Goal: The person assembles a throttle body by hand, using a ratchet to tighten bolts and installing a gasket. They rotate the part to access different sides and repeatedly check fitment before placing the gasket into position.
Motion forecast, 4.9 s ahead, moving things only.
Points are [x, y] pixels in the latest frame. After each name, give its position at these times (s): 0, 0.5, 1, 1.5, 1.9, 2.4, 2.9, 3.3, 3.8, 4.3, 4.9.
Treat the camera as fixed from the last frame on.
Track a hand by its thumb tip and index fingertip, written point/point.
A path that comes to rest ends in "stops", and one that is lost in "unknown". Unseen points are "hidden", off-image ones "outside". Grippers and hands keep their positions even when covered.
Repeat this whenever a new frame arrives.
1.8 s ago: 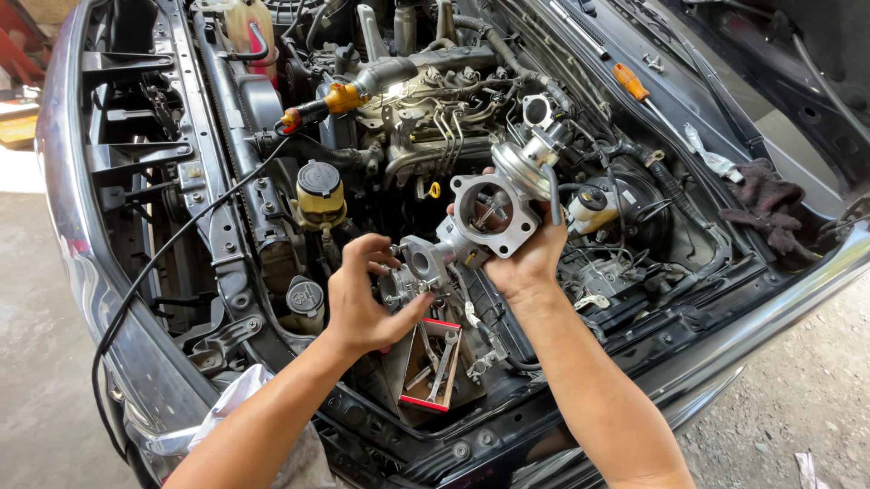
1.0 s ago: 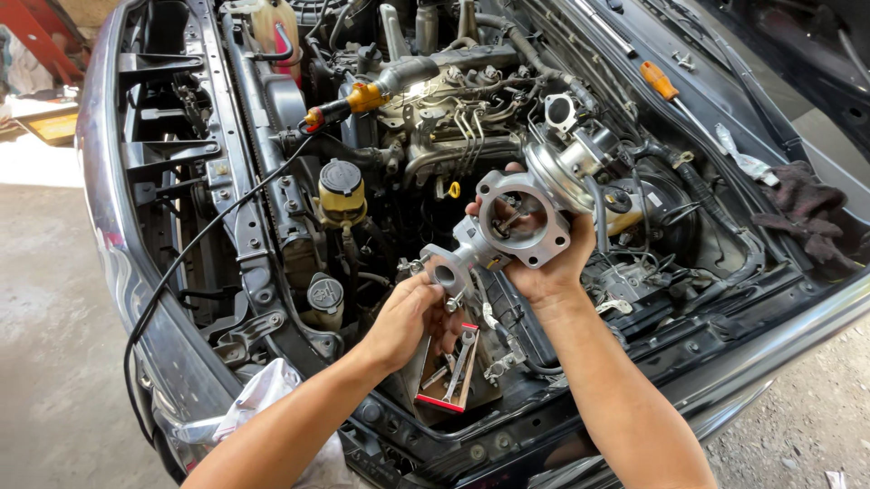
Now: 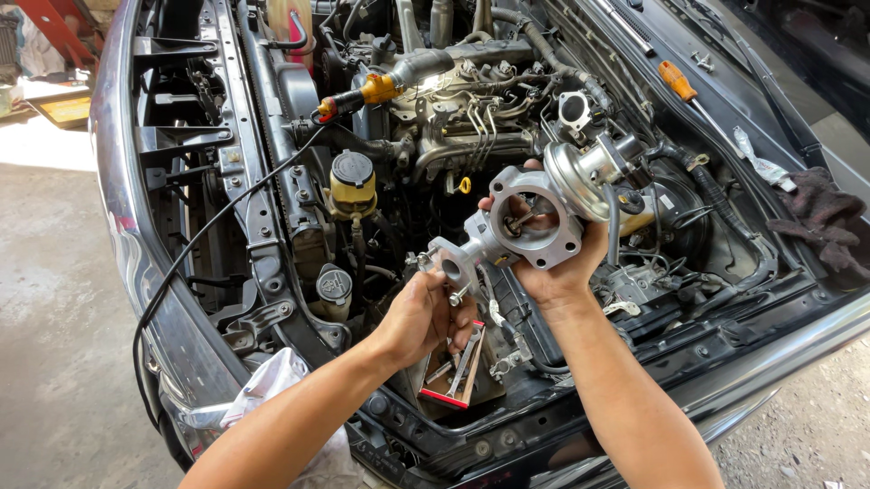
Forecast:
silver metal throttle body: [530, 217] [526, 221] [521, 220] [517, 221] [486, 233] [414, 255] [422, 259] [427, 270] [425, 274] [426, 273] [422, 280]
dark metal ring gasket: hidden hidden hidden hidden hidden hidden [434, 265] [435, 283] [436, 285] [439, 283] [438, 293]
left hand: [439, 274]/[470, 283] [437, 277]/[468, 282] [434, 281]/[463, 280] [430, 284]/[456, 285] [412, 271]/[410, 227] [456, 301]/[437, 250] [394, 293]/[439, 221] [380, 301]/[456, 230] [394, 303]/[452, 232] [398, 312]/[443, 244] [366, 303]/[444, 245]
right hand: [598, 190]/[531, 164] [588, 191]/[525, 168] [578, 191]/[516, 171] [580, 192]/[516, 173] [538, 210]/[505, 200] [452, 256]/[431, 226] [456, 252]/[459, 228] [463, 259]/[470, 248] [460, 261]/[470, 250] [459, 262]/[463, 248] [463, 267]/[472, 251]

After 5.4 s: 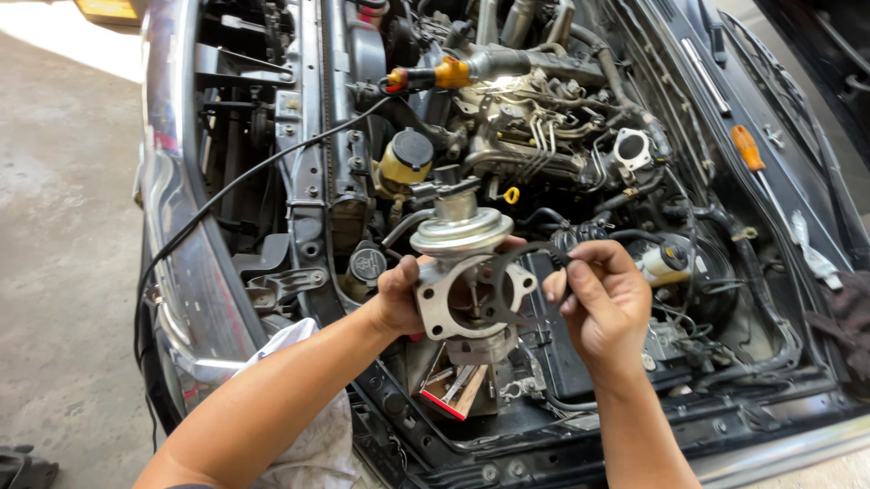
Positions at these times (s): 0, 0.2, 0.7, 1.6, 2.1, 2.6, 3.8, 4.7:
dark metal ring gasket: [523, 285] [498, 301] [507, 308] [505, 310] [644, 286] [671, 260] [503, 295] [501, 297]
left hand: [404, 264]/[510, 237] [409, 265]/[514, 236] [433, 260]/[528, 246] [435, 265]/[526, 248] [415, 247]/[525, 267] [404, 216]/[524, 267] [447, 238]/[518, 254] [445, 234]/[520, 253]
right hand: [576, 267]/[575, 255] [559, 280]/[563, 269] [551, 294]/[561, 289] [548, 296]/[559, 289] [644, 252]/[623, 258] [655, 245]/[637, 259] [546, 285]/[548, 270] [545, 286]/[548, 270]

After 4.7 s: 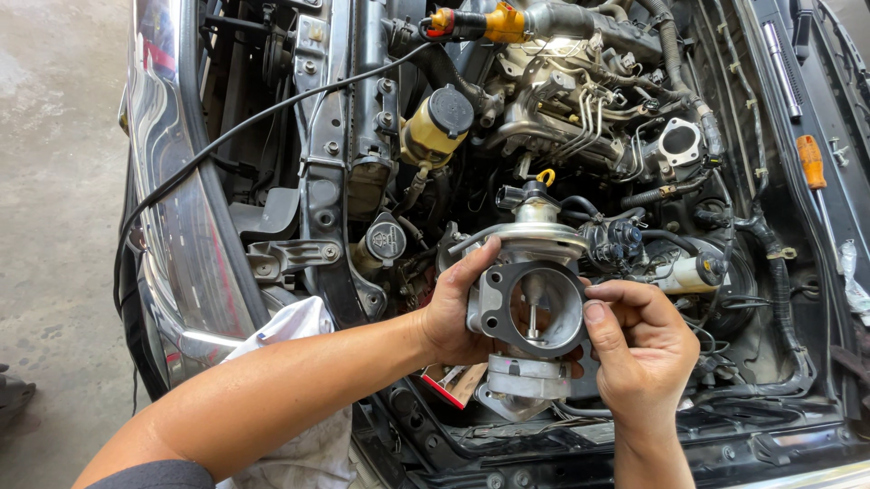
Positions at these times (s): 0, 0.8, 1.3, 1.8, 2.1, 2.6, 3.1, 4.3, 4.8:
silver metal throttle body: [531, 299] [528, 341] [514, 362] [493, 341] [481, 338] [511, 343] stops
dark metal ring gasket: [540, 308] [680, 261] [675, 273] [639, 269] [629, 267] [619, 265] [571, 296] hidden hidden
crumpled white sealant tube: [855, 288] [855, 288] [855, 288] [855, 288] [855, 288] [855, 288] [855, 288] [837, 274] [558, 299]
left hand: [490, 231]/[569, 262] [522, 336]/[516, 311] [514, 347]/[502, 347] [512, 315]/[486, 322] [509, 308]/[470, 310] [511, 294]/[470, 305] [453, 321]/[458, 279] [530, 294]/[533, 285] [555, 323]/[553, 286]
right hand: [594, 306]/[599, 286] [719, 267]/[707, 270] [706, 274]/[692, 278] [680, 266]/[671, 269] [666, 266]/[656, 272] [657, 265]/[648, 272] [608, 298]/[599, 288] [839, 286]/outside [565, 287]/[570, 296]

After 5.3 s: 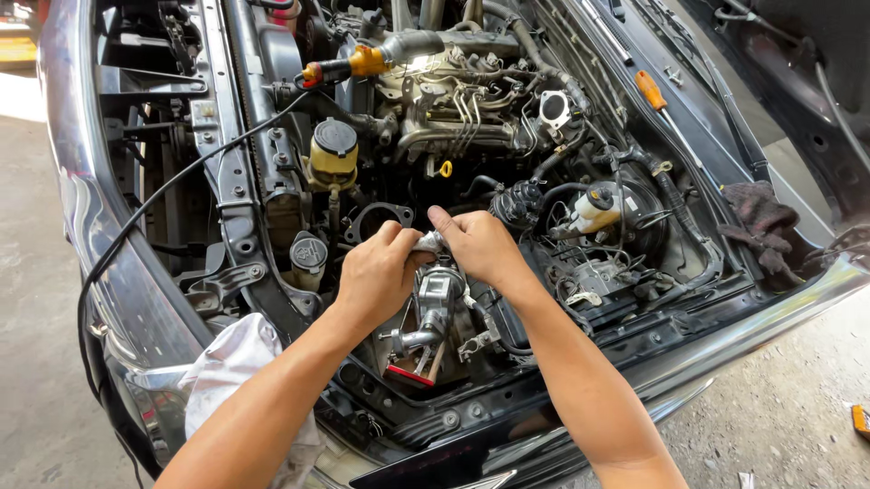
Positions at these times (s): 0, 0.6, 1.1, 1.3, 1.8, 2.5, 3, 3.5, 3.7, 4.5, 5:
dark metal ring gasket: [379, 224] [392, 226] [368, 206] [368, 206] [363, 208] [351, 203] [352, 204] [379, 212] [384, 215] [387, 228] [365, 211]
crumpled white sealant tube: [427, 243] [422, 240] [405, 227] [403, 229] [404, 233] [401, 227] [402, 225] [412, 234] [422, 239] [421, 257] [452, 245]
left hand: [429, 254]/[416, 240] [419, 251]/[407, 245] [404, 237]/[393, 234] [401, 239]/[391, 237] [400, 240]/[387, 245] [393, 235]/[381, 238] [396, 232]/[382, 237] [413, 243]/[396, 239] [420, 253]/[403, 245] [424, 269]/[407, 260] [410, 241]/[406, 223]
right hand: [433, 212]/[456, 248] [440, 241]/[439, 229] [434, 261]/[411, 230] [432, 267]/[408, 232] [429, 271]/[406, 232] [445, 258]/[412, 208] [444, 259]/[414, 209] [451, 236]/[451, 182] [448, 246]/[443, 192] [425, 238]/[430, 213] [478, 233]/[482, 200]

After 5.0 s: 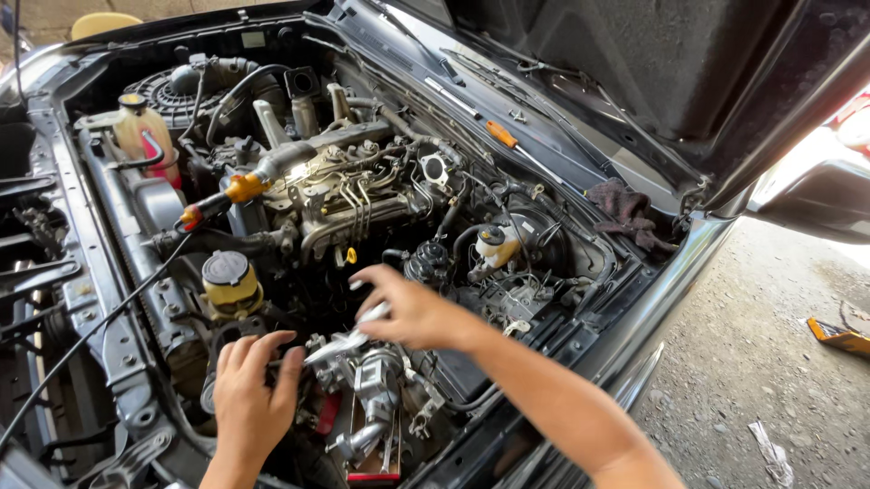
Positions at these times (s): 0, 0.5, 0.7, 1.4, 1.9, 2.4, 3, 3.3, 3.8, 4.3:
dark metal ring gasket: [242, 342] [313, 340] [306, 333] [311, 340] [320, 300] [342, 299] [324, 319] [328, 339] stops
crumpled white sealant tube: [347, 340] [599, 167] [594, 174] [575, 188] stops
left hand: [300, 353]/[291, 337] [290, 338]/[288, 324] [279, 331]/[283, 333] [287, 330]/[289, 333] [297, 297]/[299, 296] [367, 349]/[300, 289] [356, 351]/[309, 287] [352, 375]/[315, 287] [349, 361]/[303, 289] [345, 358]/[311, 292]
right hand: [368, 319]/[366, 285] [610, 170]/[635, 152] [604, 182]/[627, 165] [439, 230]/[448, 202] [348, 290]/[354, 261] [358, 291]/[361, 251] [336, 329]/[345, 279] [372, 338]/[335, 298] [373, 339]/[328, 301] [375, 339]/[326, 304]

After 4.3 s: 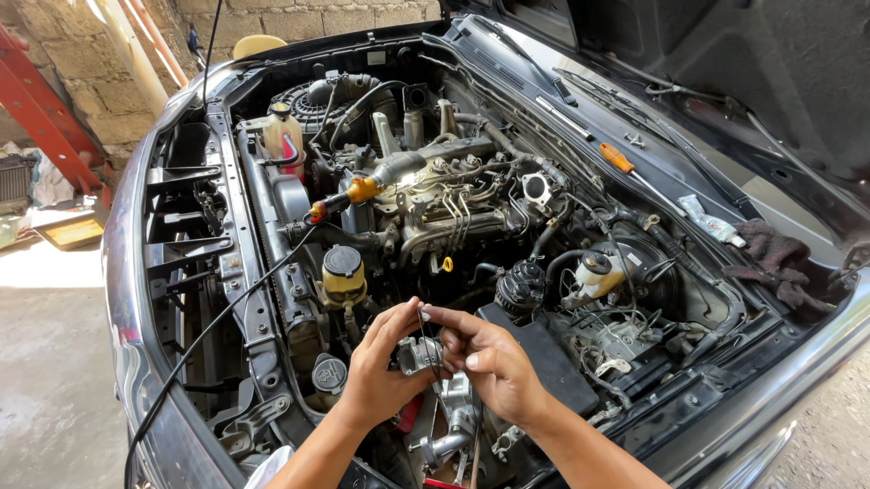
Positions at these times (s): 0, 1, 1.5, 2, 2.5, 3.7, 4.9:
dark metal ring gasket: [426, 342] [425, 343] [418, 342] [416, 343] [414, 343] [409, 339] [397, 348]
left hand: [438, 371]/[415, 299] [445, 383]/[419, 292] [436, 386]/[419, 294] [422, 389]/[429, 305] [414, 370]/[430, 313] [371, 340]/[429, 331] [367, 356]/[417, 330]
right hand: [476, 359]/[427, 313] [467, 379]/[422, 328] [465, 387]/[421, 341] [466, 398]/[420, 348] [465, 408]/[418, 357] [470, 408]/[416, 365] [470, 367]/[430, 326]

